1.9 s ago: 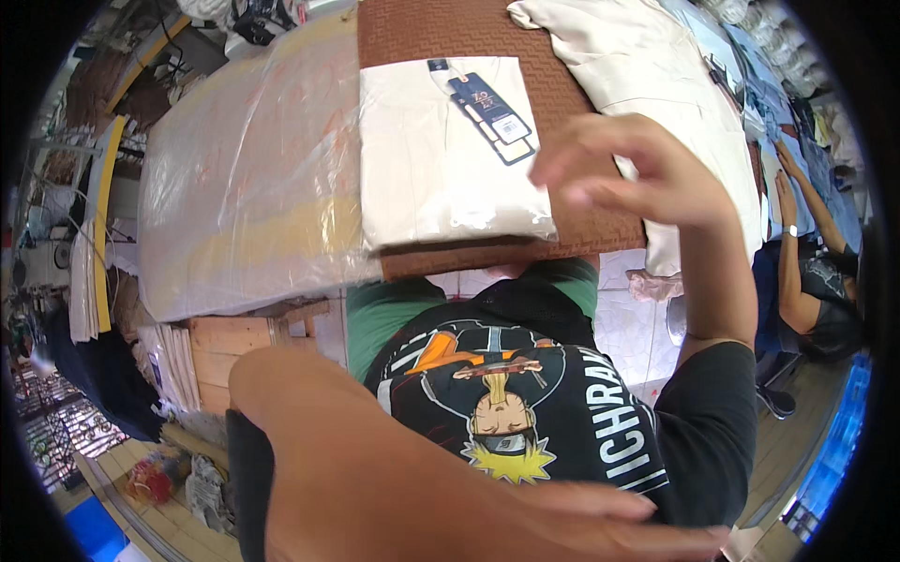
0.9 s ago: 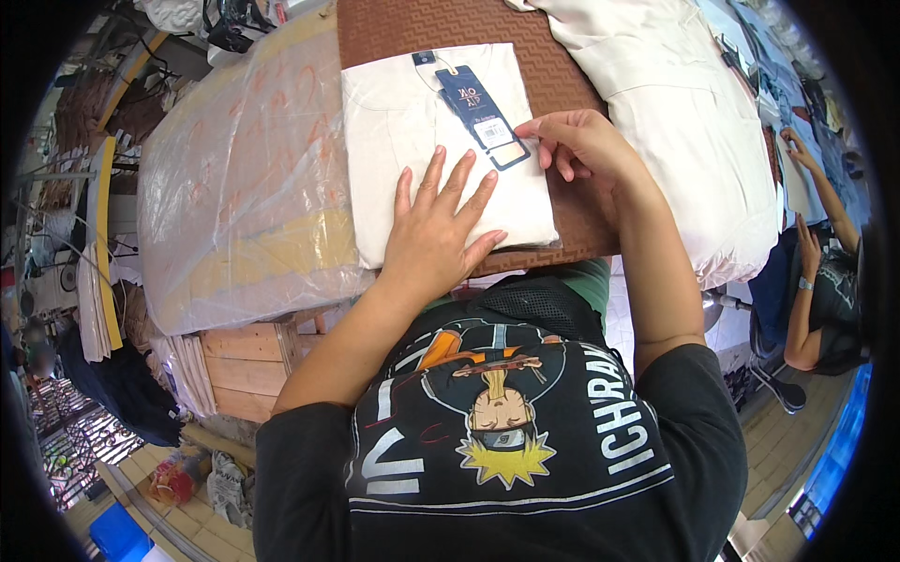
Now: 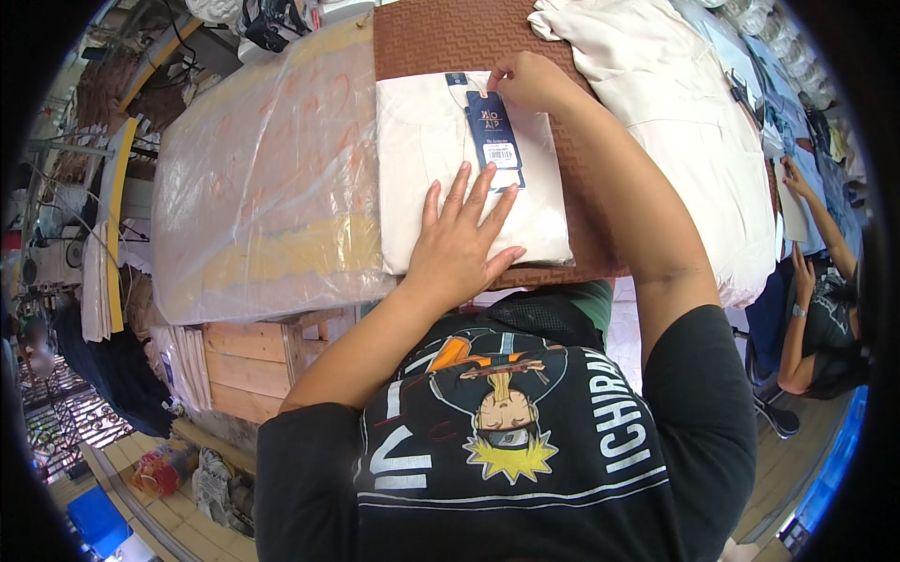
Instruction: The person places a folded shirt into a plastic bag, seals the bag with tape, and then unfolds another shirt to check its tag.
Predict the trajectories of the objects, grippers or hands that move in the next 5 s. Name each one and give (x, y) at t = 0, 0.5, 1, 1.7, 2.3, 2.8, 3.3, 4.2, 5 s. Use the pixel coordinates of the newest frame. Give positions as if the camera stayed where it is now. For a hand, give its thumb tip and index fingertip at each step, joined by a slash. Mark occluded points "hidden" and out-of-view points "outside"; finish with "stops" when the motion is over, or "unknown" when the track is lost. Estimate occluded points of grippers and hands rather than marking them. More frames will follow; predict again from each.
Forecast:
folded cream shirt in clear plastic bag: (471, 169) (471, 169) (471, 169) (471, 169) (468, 153) (461, 166) (419, 185) (200, 311) (90, 292)
left hand: (518, 252)/(514, 191) (517, 250)/(511, 188) (487, 228)/(473, 176) (534, 227)/(518, 178) (587, 236)/(581, 226) (470, 314)/(467, 325) (415, 283)/(429, 284) (174, 361)/(177, 335) (84, 289)/(91, 286)
right hand: (501, 88)/(496, 90) (507, 96)/(502, 100) (557, 179)/(528, 188) (502, 137)/(491, 111) (586, 166)/(581, 145) (550, 199)/(548, 197) (520, 130)/(524, 126) (338, 334)/(306, 266) (365, 187)/(344, 157)

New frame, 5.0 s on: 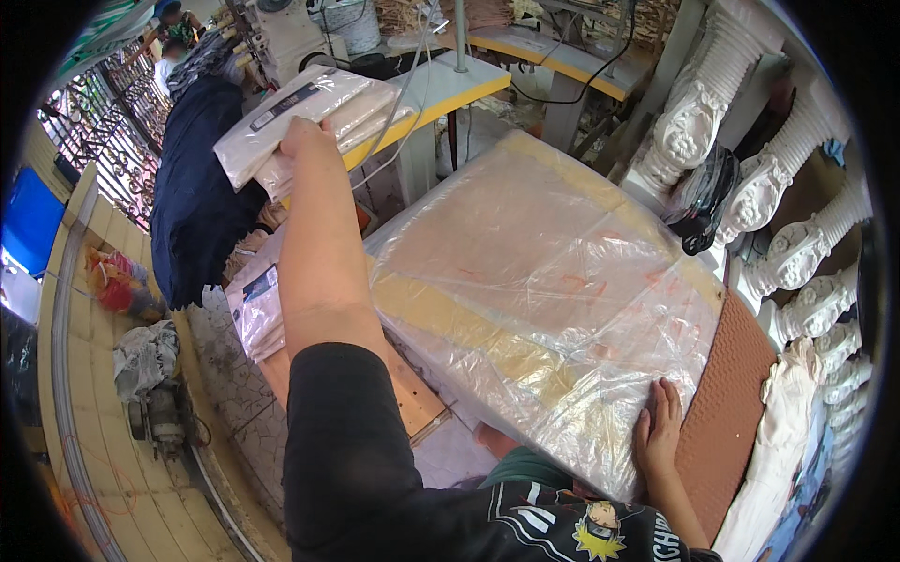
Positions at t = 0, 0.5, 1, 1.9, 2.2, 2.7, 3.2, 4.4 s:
folded cream shirt in clear plastic bag: (288, 119) (303, 108) (349, 126) stops
pale pink long-sleeved shirt: (780, 450) (780, 450) (780, 450) (780, 450) (780, 450) (750, 494) (769, 489) (778, 468)
left hand: (294, 111)/(297, 118) (315, 95)/(316, 102) (249, 155)/(297, 92) outside (744, 480)/(746, 475) (800, 438)/(804, 437) (835, 393)/(836, 395) (862, 230)/(852, 221)
right hand: (650, 416)/(660, 385) (649, 410)/(658, 380) (636, 431)/(651, 399) outside (767, 519)/(769, 515) (780, 514)/(780, 516) (765, 533)/(767, 532) unknown

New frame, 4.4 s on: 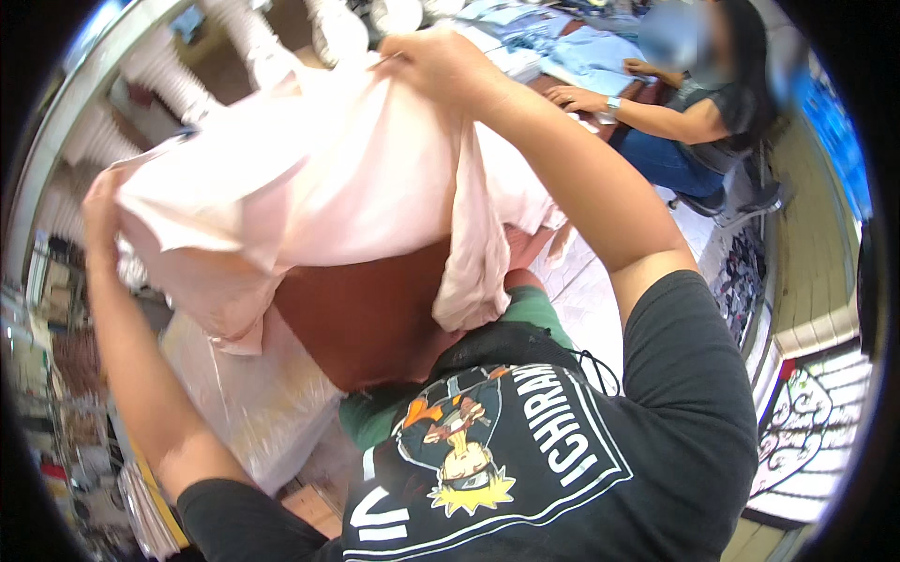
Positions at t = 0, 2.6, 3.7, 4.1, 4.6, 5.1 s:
pale pink long-sleeved shirt: (337, 176) (376, 229) (374, 214) stops
navy hang tag with white back: hidden (325, 231) (337, 229) stops
left hand: (102, 175)/(111, 170) (346, 263)/(342, 278) (350, 237)/(316, 233) stops

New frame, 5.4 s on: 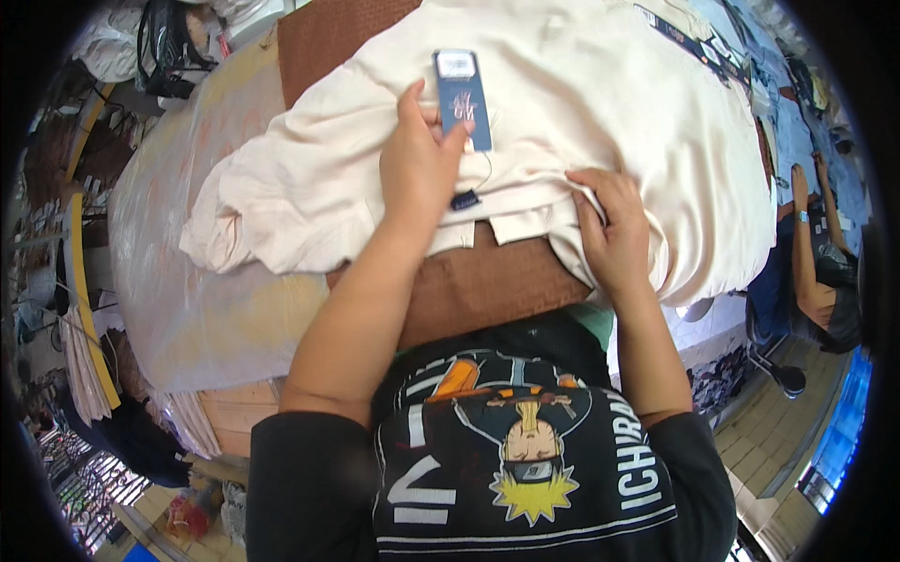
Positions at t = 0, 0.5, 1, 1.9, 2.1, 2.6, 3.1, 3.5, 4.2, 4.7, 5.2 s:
pale pink long-sleeved shirt: (527, 124) (497, 127) (501, 131) (501, 115) (499, 116) (504, 117) (516, 107) (520, 106) (553, 124) (558, 113) (547, 109)
navy hang tag with white back: (463, 100) (492, 326) stops
left hand: (468, 121)/(420, 84) (383, 266)/(369, 209) (381, 225)/(378, 199) (465, 212)/(451, 179) (458, 210)/(457, 183) (460, 210)/(459, 186) (489, 220)/(474, 194) (483, 218)/(474, 202) (469, 195)/(464, 189) (446, 193)/(438, 193) (440, 202)/(435, 205)
right hand: (583, 199)/(577, 178) (589, 190)/(582, 172) (596, 186)/(588, 167) (515, 199)/(518, 184) (499, 210)/(498, 200) (504, 189)/(504, 182) (506, 172)/(503, 171) (504, 175)/(502, 172) (478, 178)/(480, 172) (765, 134)/(767, 130) (742, 151)/(741, 150)

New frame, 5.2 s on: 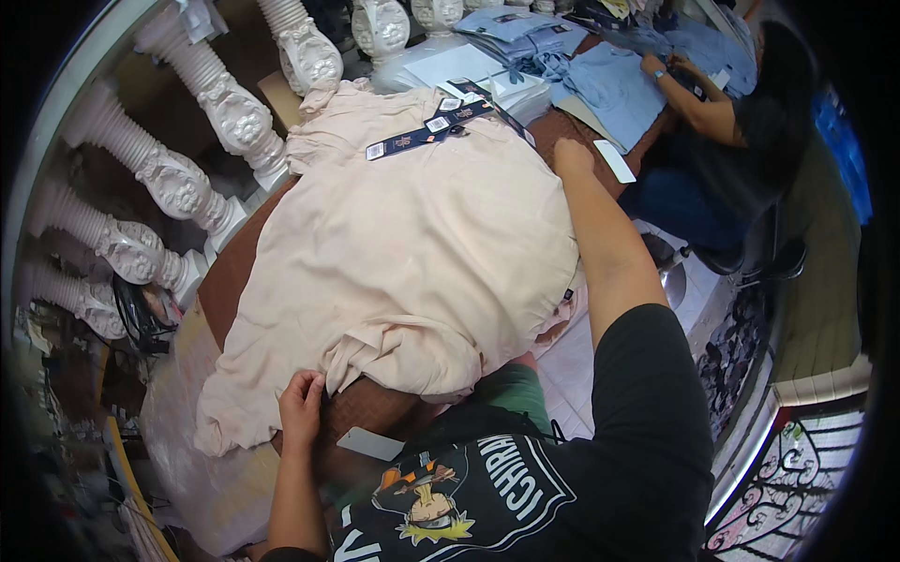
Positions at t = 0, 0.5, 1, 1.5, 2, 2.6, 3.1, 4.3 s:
pale pink long-sleeved shirt: (394, 260) (362, 280) (362, 273) (362, 275) (384, 276) (384, 276) (384, 276) (335, 270)
small thread snips: hidden (412, 249) (324, 372) (322, 372) (325, 372) hidden hidden hidden
left hand: (321, 377)/(322, 380) (317, 354)/(319, 353) (313, 358)/(318, 355) (312, 361)/(316, 357) (286, 405)/(298, 406) (299, 410)/(278, 394) (297, 410)/(277, 394) (230, 359)/(230, 349)
right hand: (561, 151)/(563, 150) (397, 239)/(399, 231) (326, 380)/(339, 371) (325, 380)/(340, 374) (329, 375)/(339, 366) (552, 53)/(548, 48) (562, 124)/(561, 120) (361, 265)/(363, 248)

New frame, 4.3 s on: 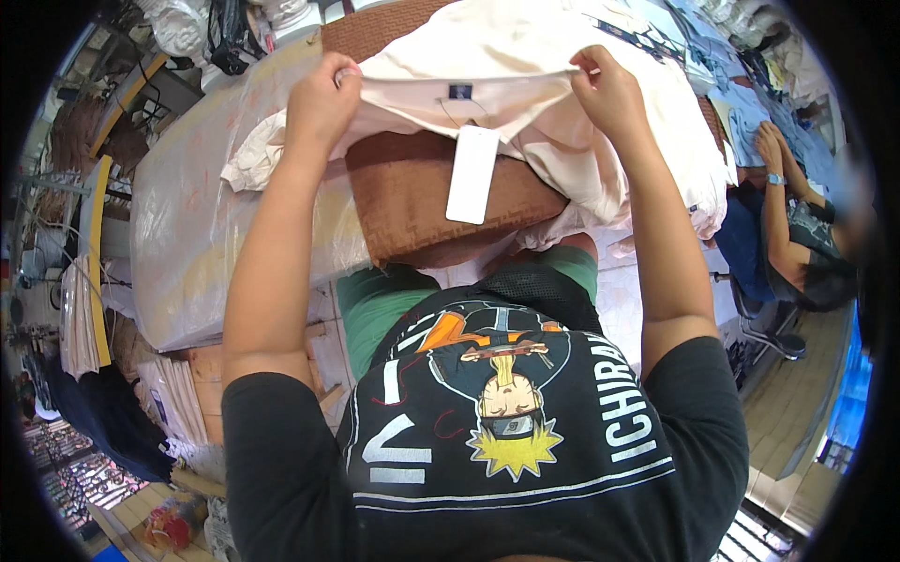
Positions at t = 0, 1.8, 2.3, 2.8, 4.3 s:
pale pink long-sleeved shirt: (485, 77) (484, 10) (533, 63) (755, 27) (445, 127)

